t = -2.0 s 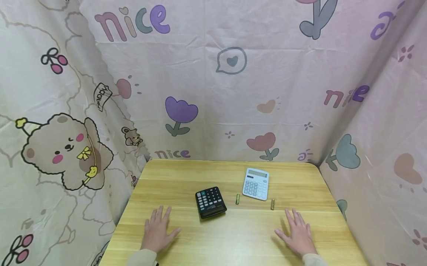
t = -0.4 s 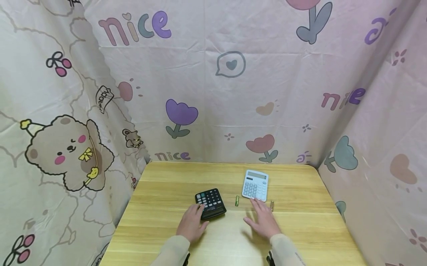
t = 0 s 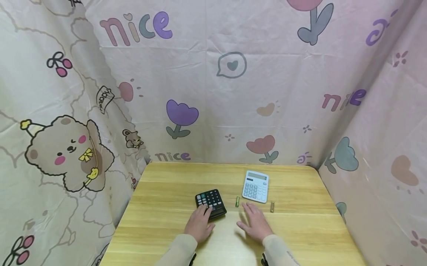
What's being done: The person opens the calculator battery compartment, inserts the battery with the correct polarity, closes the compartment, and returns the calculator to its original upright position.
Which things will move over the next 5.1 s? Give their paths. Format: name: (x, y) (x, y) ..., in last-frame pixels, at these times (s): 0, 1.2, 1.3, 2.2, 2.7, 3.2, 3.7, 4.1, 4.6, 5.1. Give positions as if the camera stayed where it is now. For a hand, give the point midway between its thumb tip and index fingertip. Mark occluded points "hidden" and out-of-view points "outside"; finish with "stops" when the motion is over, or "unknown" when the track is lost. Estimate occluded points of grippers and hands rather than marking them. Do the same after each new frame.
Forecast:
black calculator: (211, 205) (211, 204) (211, 204) (212, 212) (214, 213) (214, 213) (214, 214) (215, 215) stops
left hand: (208, 218) (208, 219) (207, 220) (205, 229) (209, 230) (212, 231) (215, 231) (217, 234) (217, 234) (208, 223)

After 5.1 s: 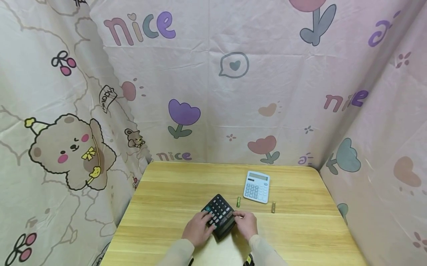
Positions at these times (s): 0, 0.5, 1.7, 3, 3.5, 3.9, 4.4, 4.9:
left hand: (209, 223) (202, 211) (204, 208) (205, 209) (206, 212) (207, 212) (211, 218) (212, 225)

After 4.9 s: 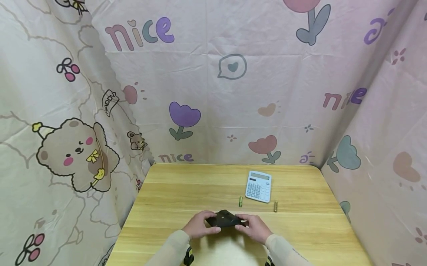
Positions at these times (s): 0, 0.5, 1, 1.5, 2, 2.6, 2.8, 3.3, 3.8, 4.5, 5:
black calculator: (224, 219) (225, 223) (225, 224) stops
black battery cover: hidden (228, 219) (229, 222) (229, 225) (229, 226) (229, 228) (228, 228) (229, 228) (229, 227) stops
left hand: (214, 225) (217, 229) (217, 232) (216, 236) (215, 238) (216, 239) (216, 239) (216, 237) (215, 234) stops
right hand: (231, 224) (230, 227) (230, 230) (228, 232) stops

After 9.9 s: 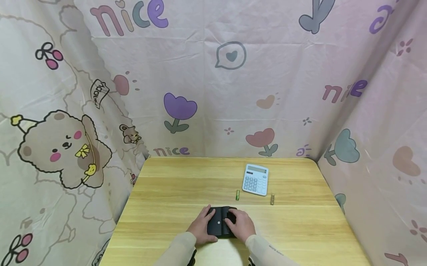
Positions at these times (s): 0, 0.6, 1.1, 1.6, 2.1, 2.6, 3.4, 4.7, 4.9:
black battery cover: (228, 217) (229, 217) (231, 215) (243, 211) (259, 208) (262, 210) (258, 206) stops
right hand: (223, 217) (222, 219) (225, 215) (236, 212) (253, 209) stops

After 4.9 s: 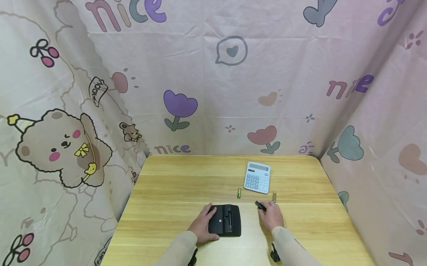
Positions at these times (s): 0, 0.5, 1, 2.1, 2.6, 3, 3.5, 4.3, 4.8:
right hand: (256, 209) (256, 207) (251, 204) (233, 196) (233, 193) (233, 193) (233, 195) (235, 196) (236, 197)

